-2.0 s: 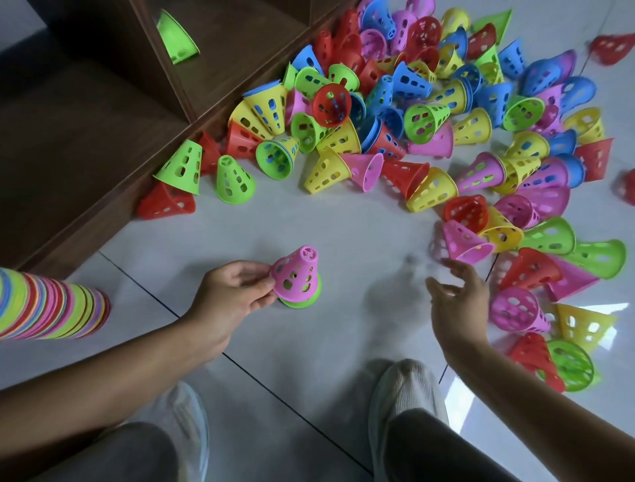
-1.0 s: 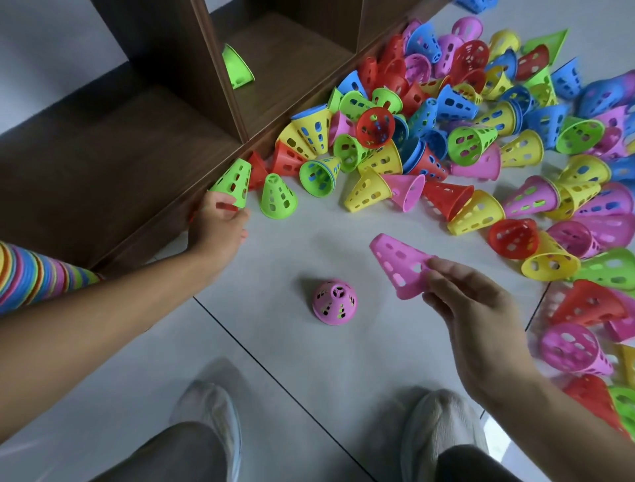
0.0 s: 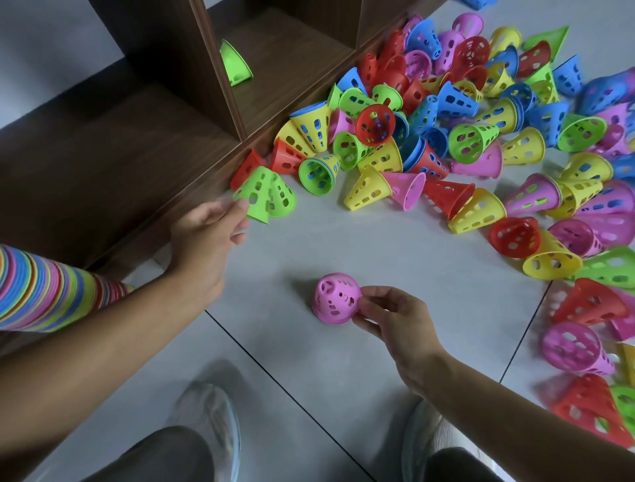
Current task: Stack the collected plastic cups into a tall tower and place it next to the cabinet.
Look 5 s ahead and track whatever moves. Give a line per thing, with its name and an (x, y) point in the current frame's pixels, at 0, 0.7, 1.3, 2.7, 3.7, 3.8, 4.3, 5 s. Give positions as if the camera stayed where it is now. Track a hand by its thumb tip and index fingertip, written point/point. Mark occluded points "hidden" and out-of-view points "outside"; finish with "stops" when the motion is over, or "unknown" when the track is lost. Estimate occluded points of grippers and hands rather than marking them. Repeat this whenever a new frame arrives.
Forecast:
pink perforated cup: (336, 297) (355, 306) hidden hidden hidden hidden hidden hidden
green perforated cup: (255, 193) (336, 291) (335, 299) hidden hidden hidden hidden hidden
pink perforated cup: (405, 189) (405, 189) (384, 191) (334, 301) hidden hidden hidden hidden
red perforated cup: (216, 214) (216, 214) (216, 214) (230, 240) (337, 293) (339, 301) stops
nested yellow, blue and green cups: (319, 174) (319, 174) (319, 174) (319, 174) (319, 174) (321, 174) (341, 200) (348, 217)
left hand: (243, 203)/(242, 203) (307, 297)/(309, 288) (271, 279)/(274, 281) (216, 243)/(219, 254) (315, 290)/(306, 310) (306, 289)/(298, 307) (261, 190)/(255, 173) (284, 199)/(277, 189)
right hand: (363, 307)/(360, 299) (398, 210)/(399, 187) (405, 204)/(399, 185) (371, 286)/(366, 276) (324, 150)/(322, 156) (324, 152)/(327, 156) (356, 186)/(351, 188) (366, 201)/(386, 192)

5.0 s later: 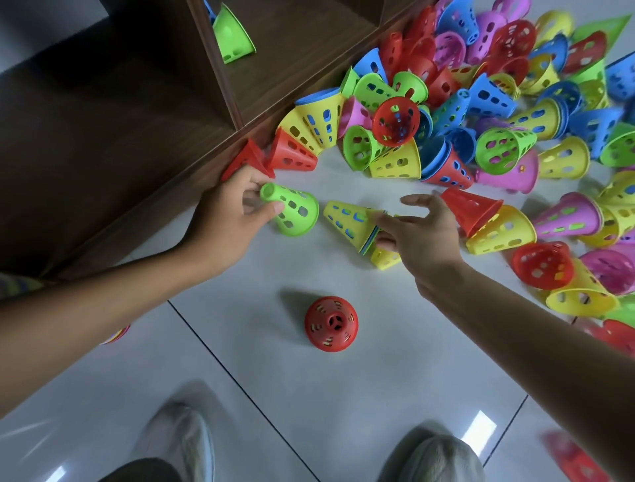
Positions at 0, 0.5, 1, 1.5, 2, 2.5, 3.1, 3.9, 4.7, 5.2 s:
green perforated cup: (292, 209) (343, 295) (339, 337) (325, 348) (325, 348) hidden hidden hidden hidden hidden
nested yellow, blue and green cups: (354, 226) (406, 240) (413, 284) (352, 310) (333, 312) (332, 322) (332, 322) (332, 322) hidden hidden
red perforated cup: (248, 160) (248, 160) (248, 160) (248, 160) (257, 163) (258, 172) (278, 232) (332, 298) (329, 330) hidden
yellow perforated cup: (385, 257) (385, 257) (385, 257) (385, 257) (385, 257) (385, 257) (377, 238) (409, 265) (347, 355) (405, 374)
left hand: (281, 206)/(274, 192) (333, 284)/(336, 256) (342, 346)/(341, 312) (297, 319)/(304, 292) (252, 205)/(260, 173) (252, 177)/(260, 164) (277, 211)/(280, 209) (301, 304)/(307, 293) (320, 296)/(334, 302) (392, 339)/(389, 325)
right hand: (376, 214)/(401, 204) (437, 268)/(430, 262) (447, 330)/(432, 314) (394, 341)/(388, 331) (366, 326)/(361, 321) (370, 309)/(366, 308) (385, 223)/(383, 197) (438, 258)/(427, 255) (384, 355)/(373, 344) (497, 387)/(485, 373)

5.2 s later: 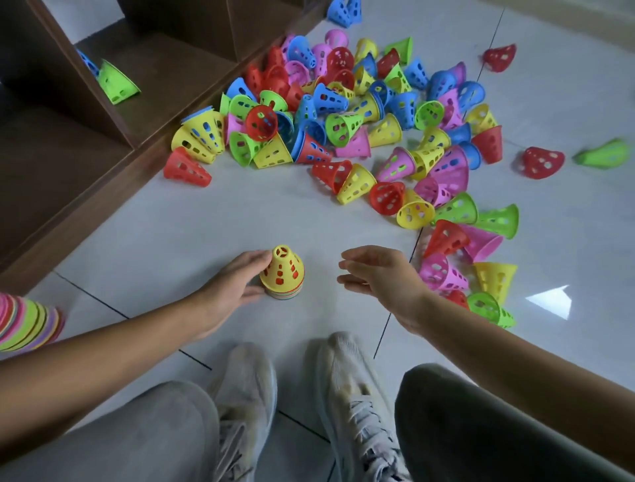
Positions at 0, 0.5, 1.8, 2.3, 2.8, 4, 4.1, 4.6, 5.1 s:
yellow perforated cup: (283, 270) (350, 258) (356, 257) (356, 257) hidden hidden hidden hidden hidden
yellow perforated cup: (356, 184) (356, 184) (348, 208) (320, 217) (342, 191) (372, 207) stops
yellow perforated cup: (415, 211) (415, 211) (415, 224) (381, 212) (356, 256) hidden hidden hidden hidden
red perforated cup: (387, 198) (387, 198) (387, 198) (387, 198) (387, 198) (387, 198) (393, 195) (389, 220) (391, 216)
red perforated cup: (331, 176) (331, 176) (331, 176) (331, 176) (331, 176) (331, 176) (331, 176) (337, 174) (302, 196)
left hand: (272, 253)/(277, 254) (336, 241)/(340, 243) (347, 191)/(348, 189) (297, 213)/(301, 211) (312, 200)/(320, 199) (329, 217)/(330, 224) (338, 196)/(337, 194) (340, 170)/(333, 165) (282, 189)/(293, 198)
right hand: (349, 265)/(345, 262) (436, 240)/(427, 231) (436, 226)/(432, 215) (409, 220)/(412, 216) (383, 254)/(381, 249) (395, 201)/(412, 187) (396, 203)/(410, 190) (410, 216)/(406, 211) (419, 209)/(413, 203)

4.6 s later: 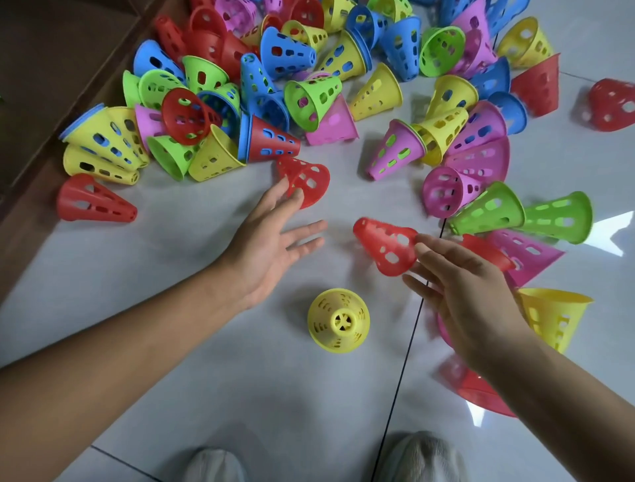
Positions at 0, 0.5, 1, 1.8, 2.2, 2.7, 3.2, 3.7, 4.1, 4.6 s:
red perforated cup: (387, 245) (386, 258) (335, 306) (355, 342) hidden hidden hidden hidden hidden hidden
red perforated cup: (305, 181) (262, 218) (259, 274) (330, 308) (339, 325) stops
nested pink and green cups: (396, 150) (396, 150) (396, 150) (396, 150) (396, 150) (387, 152) (358, 163) (362, 209) (347, 242) (339, 311)
nested red and blue cups: (268, 140) (268, 140) (268, 140) (268, 140) (268, 140) (268, 140) (270, 140) (271, 145) (276, 193) (277, 207)
left hand: (302, 191)/(294, 175) (224, 226)/(246, 230) (234, 266)/(235, 254) (298, 297)/(315, 276) (312, 304)/(323, 286) (307, 278)/(319, 279) (275, 167)/(273, 145) (268, 155)/(268, 141) (254, 191)/(265, 192) (234, 210)/(239, 191)
right hand: (418, 249)/(411, 238) (430, 259)/(421, 242) (378, 309)/(371, 289) (388, 308)/(381, 294) (405, 176)/(403, 149) (395, 173)/(399, 143) (371, 193)/(371, 167) (392, 218)/(381, 197) (406, 254)/(397, 235) (380, 315)/(376, 291)

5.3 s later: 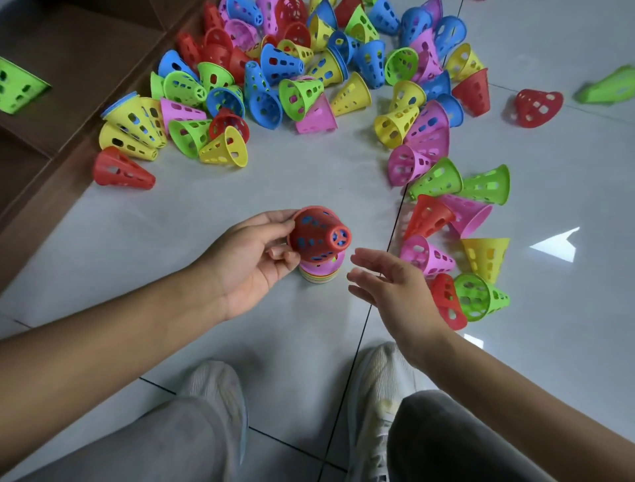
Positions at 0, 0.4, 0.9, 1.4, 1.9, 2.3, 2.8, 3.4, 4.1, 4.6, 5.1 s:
nested red and blue cups: (319, 235) (323, 241) (319, 249) (319, 249) (319, 249) (319, 249) hidden hidden hidden hidden hidden
pink perforated cup: (427, 256) (427, 256) (416, 255) (398, 233) (369, 212) (339, 207) (318, 236) (315, 256) hidden hidden hidden
yellow perforated cup: (225, 148) (225, 148) (225, 148) (234, 147) (239, 148) (228, 180) (253, 177) (312, 220) (317, 244) stops
red perforated cup: (446, 301) (446, 301) (446, 301) (446, 301) (446, 301) (446, 301) (446, 301) (446, 301) (437, 289) (449, 283) (385, 201)
left hand: (294, 225)/(306, 216) (301, 228)/(302, 229) (291, 233)/(289, 240) (229, 166)/(235, 154) (230, 162)/(232, 155) (232, 160)/(229, 157) (220, 162)/(221, 168) (281, 206)/(284, 215) (283, 233)/(281, 242) (256, 134)/(245, 115) (259, 133)/(241, 109)
right hand: (355, 271)/(355, 255) (406, 285)/(398, 264) (431, 282)/(423, 248) (407, 252)/(418, 242) (414, 211)/(385, 241) (370, 222)/(341, 240) (345, 250)/(322, 269) (372, 289)/(360, 296) (437, 298)/(434, 297) (444, 296)/(441, 288) (412, 220)/(402, 205)

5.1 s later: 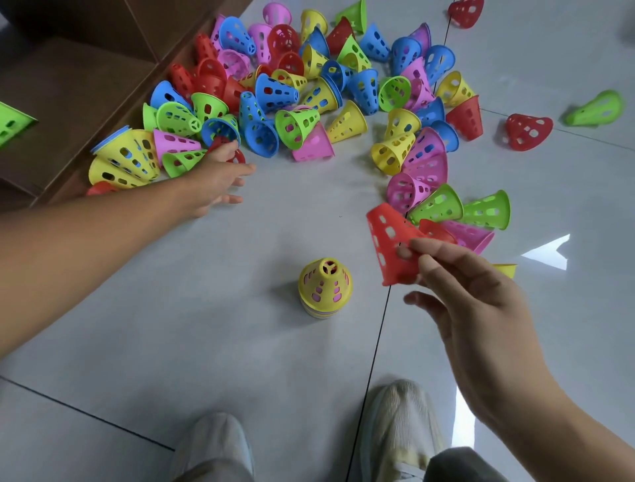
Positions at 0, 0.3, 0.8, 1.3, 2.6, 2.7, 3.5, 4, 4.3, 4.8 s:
red perforated cup: (396, 244) (349, 233) (327, 260) (326, 286) hidden hidden hidden hidden hidden hidden
red perforated cup: (229, 152) (233, 155) (259, 178) (312, 227) (322, 278) (322, 278) (322, 278) hidden hidden hidden
red perforated cup: (436, 233) (436, 233) (436, 233) (436, 233) (381, 217) (373, 207) (317, 240) (320, 266) (322, 272) (324, 277)
green perforated cup: (182, 164) (182, 164) (182, 164) (182, 164) (182, 164) (182, 164) (215, 167) (219, 165) (226, 155) (315, 178)
left hand: (256, 165)/(237, 140) (252, 162)/(232, 140) (235, 178)/(229, 173) (278, 246)/(287, 220) (206, 200)/(195, 200) (202, 183)/(181, 181) (221, 163)/(209, 178) (223, 149)/(215, 160) (227, 172)/(224, 175) (291, 218)/(290, 229)
right hand: (425, 264)/(414, 249) (372, 261)/(376, 226) (350, 277)/(356, 253) (354, 298)/(356, 275) (409, 229)/(402, 216) (405, 219)/(396, 207) (356, 251)/(341, 248) (357, 280)/(349, 277) (359, 283)/(352, 282) (443, 269)/(450, 239)

